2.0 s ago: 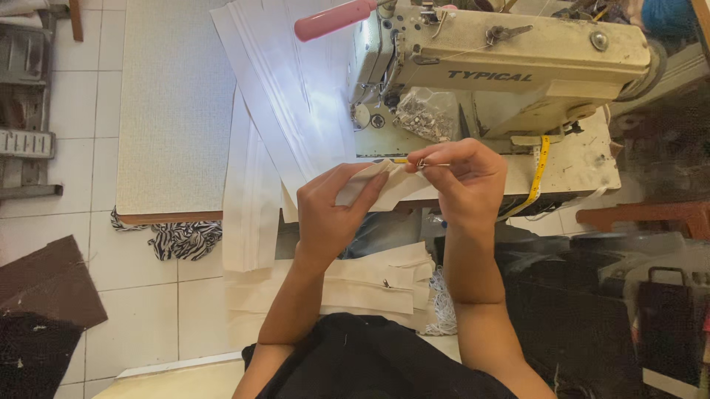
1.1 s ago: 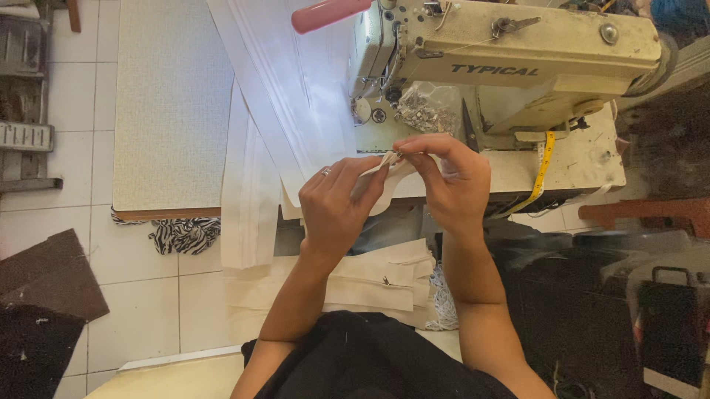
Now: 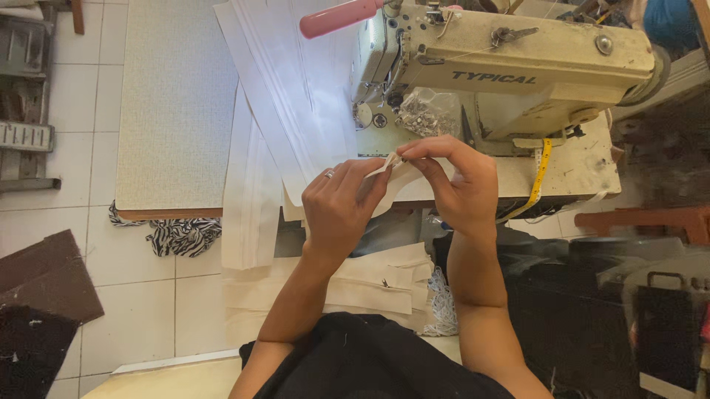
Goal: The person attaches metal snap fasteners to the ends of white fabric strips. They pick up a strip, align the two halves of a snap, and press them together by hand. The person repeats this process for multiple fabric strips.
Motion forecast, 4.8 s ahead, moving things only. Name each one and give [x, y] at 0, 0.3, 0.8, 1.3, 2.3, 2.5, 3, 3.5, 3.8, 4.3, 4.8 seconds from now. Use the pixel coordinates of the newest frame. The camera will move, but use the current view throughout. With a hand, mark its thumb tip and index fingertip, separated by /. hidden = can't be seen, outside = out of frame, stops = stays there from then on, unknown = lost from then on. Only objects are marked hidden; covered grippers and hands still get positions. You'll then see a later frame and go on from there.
white fabric zipper strip: [288, 109] [287, 108] [283, 108] [281, 110] [285, 113] [286, 111] [292, 109] [282, 113] [280, 119] [283, 124] [290, 123]
metal zipper slider: [397, 160] [397, 157] [397, 155] [394, 157] [382, 173] [384, 192] [384, 185] [354, 179] [359, 202] [361, 225] [369, 227]
left hand: [388, 169]/[384, 159] [388, 167]/[383, 159] [387, 168]/[383, 158] [384, 170]/[380, 159] [373, 178]/[370, 169] [380, 184]/[378, 179] [383, 181]/[379, 174] [347, 181]/[349, 168] [358, 206]/[354, 199] [356, 215]/[362, 215] [364, 221]/[369, 218]
right hand: [410, 153]/[405, 156] [410, 152]/[403, 154] [408, 152]/[406, 154] [406, 153]/[401, 157] [393, 163]/[396, 166] [404, 154]/[425, 145] [396, 156]/[408, 154] [382, 168]/[379, 157] [372, 215]/[378, 204] [369, 234]/[396, 192] [373, 236]/[394, 191]

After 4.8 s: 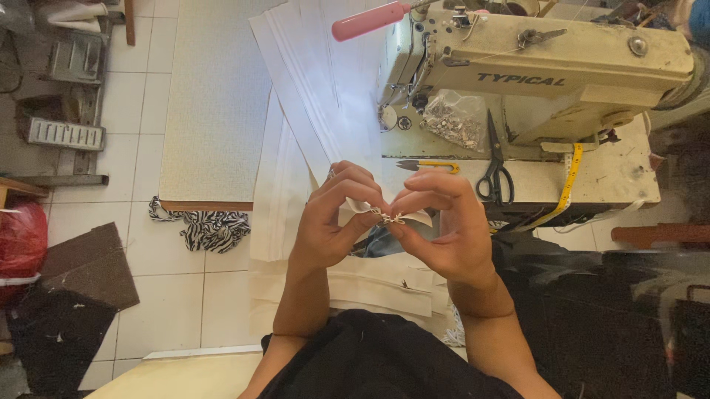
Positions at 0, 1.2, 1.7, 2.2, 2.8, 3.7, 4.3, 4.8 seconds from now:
white fabric zipper strip: [316, 117] [325, 117] [323, 117] [328, 121] [326, 124] stops
metal zipper slider: [386, 217] [391, 228] [395, 229] [393, 228] [395, 234] stops
left hand: [381, 210]/[386, 208] [386, 232]/[382, 228] [391, 231]/[388, 226] [389, 229]/[386, 224] [397, 236]/[385, 232] [391, 233]/[386, 232] stops
right hand: [390, 227]/[411, 183] [391, 231]/[398, 195] [390, 228]/[413, 207] [387, 223]/[403, 210] [390, 228]/[419, 220] [388, 227]/[406, 220] [390, 232]/[411, 227] [390, 232]/[410, 220]

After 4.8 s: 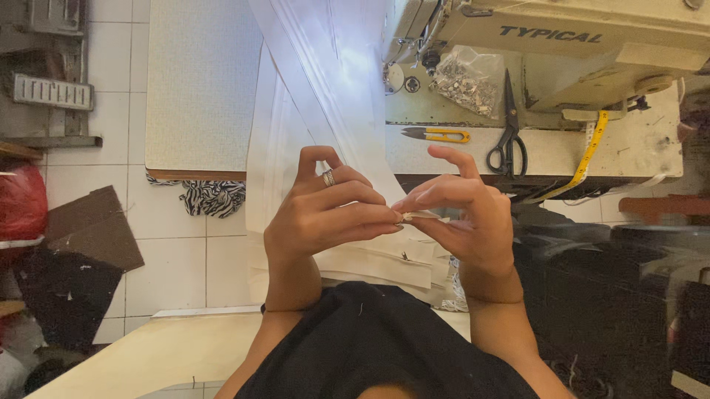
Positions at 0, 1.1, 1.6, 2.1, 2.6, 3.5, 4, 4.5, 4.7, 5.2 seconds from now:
white fabric zipper strip: [326, 98] [322, 87] [319, 85] [322, 86] [320, 84] [318, 77] [313, 63] [316, 71] stops
metal zipper slider: [401, 222] [400, 191] [401, 199] [406, 200] [399, 189] [391, 181] [403, 147] [391, 159] [386, 164] [392, 167]
left hand: [399, 218]/[393, 218] [392, 194]/[401, 163] [398, 200]/[401, 192] [397, 184]/[407, 189] [396, 179]/[405, 179] [386, 173]/[393, 167] [400, 141]/[406, 136] [400, 159]/[399, 147] [391, 157]/[386, 148] [394, 147]/[391, 143]
right hand: [396, 215]/[419, 204] [405, 194]/[440, 181] [411, 197]/[438, 188] [413, 195]/[436, 198] [421, 178]/[404, 187] [405, 170]/[392, 174] [392, 166]/[427, 102] [392, 172]/[414, 112] [386, 168]/[432, 106] [396, 162]/[392, 168]

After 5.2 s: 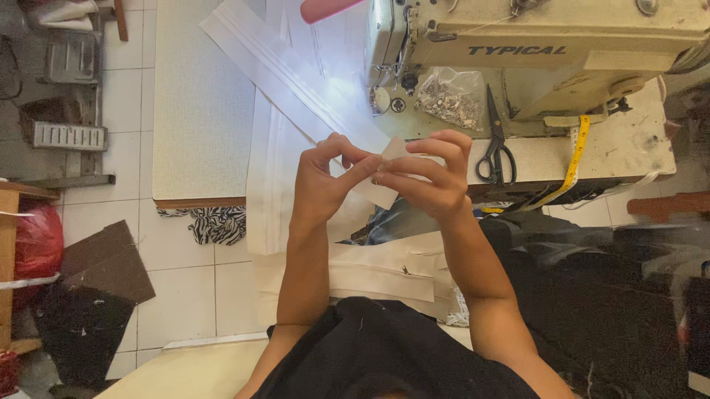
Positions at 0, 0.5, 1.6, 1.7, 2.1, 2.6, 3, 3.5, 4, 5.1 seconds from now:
white fabric zipper strip: [302, 98] [301, 98] [353, 158] [364, 214] [385, 267] [361, 274] stops
metal zipper slider: [375, 177] [379, 176] [462, 159] [468, 158] [512, 221] hidden hidden hidden hidden hidden
white fabric zipper strip: [342, 67] [342, 67] [342, 67] [342, 67] [342, 67] [342, 67] [342, 67] [342, 67] [332, 122] [333, 110]
left hand: [378, 160]/[374, 156] [370, 154]/[363, 150] [403, 231]/[385, 140] [381, 240]/[369, 211] [270, 322]/[267, 273] [308, 278]/[296, 241] [353, 261]/[357, 228] [320, 201]/[359, 208] [359, 179]/[366, 158] [388, 175]/[382, 171]
right hand: [378, 173]/[375, 179] [380, 180]/[383, 177] [417, 165]/[436, 144] [460, 164]/[484, 147] [517, 216]/[527, 203] [466, 179]/[473, 161] [407, 103]/[409, 99] [396, 120]/[401, 118] [398, 224]/[373, 198] [410, 164]/[398, 164]

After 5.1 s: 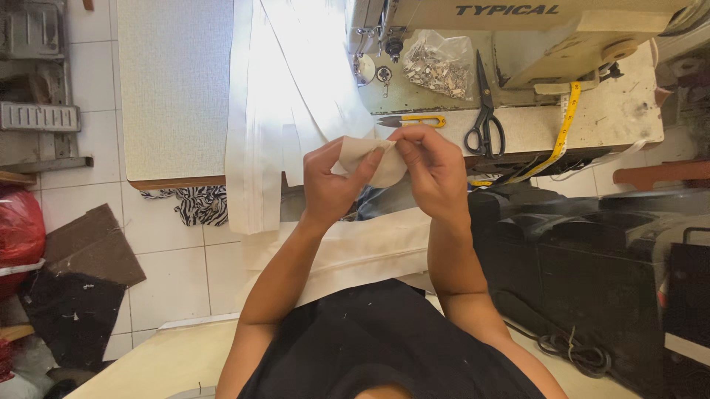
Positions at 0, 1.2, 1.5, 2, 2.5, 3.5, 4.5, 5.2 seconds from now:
metal zipper slider: [385, 91] [385, 91] [385, 91] [385, 91] [377, 75] [409, 133] [372, 153] [367, 158]
left hand: [378, 152]/[372, 147] [371, 155]/[367, 153] [363, 155]/[357, 155] [350, 145]/[347, 144] [350, 144]/[346, 146] [357, 152]/[354, 148] [371, 160]/[367, 155] [373, 163]/[369, 156]
right hand: [401, 139]/[389, 139] [381, 154]/[381, 150] [374, 150]/[369, 150] [388, 89]/[388, 81] [385, 79]/[384, 78] [407, 149]/[418, 120] [390, 154]/[395, 148] [388, 156]/[389, 150]

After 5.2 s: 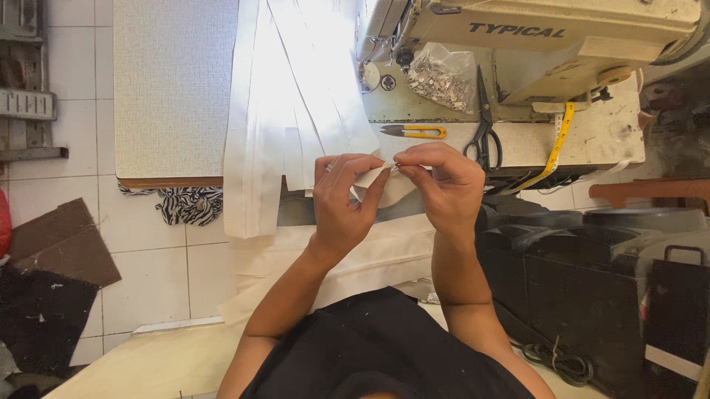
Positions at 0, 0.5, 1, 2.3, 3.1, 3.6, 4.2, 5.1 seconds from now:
metal zipper slider: [395, 166] [390, 169] [369, 179] [381, 209] [389, 208] [390, 204] [392, 214] [398, 217]
left hand: [386, 170]/[383, 163] [385, 170]/[382, 163] [370, 173]/[367, 172] [373, 205]/[381, 203] [380, 208]/[379, 203] [383, 203]/[380, 198] [384, 215]/[382, 208] [386, 223]/[385, 212]
right hand: [400, 164]/[402, 158] [399, 167]/[396, 163] [396, 160]/[396, 162] [407, 192]/[406, 188] [381, 214]/[415, 191] [382, 205]/[409, 190] [384, 217]/[411, 194] [387, 215]/[407, 206]

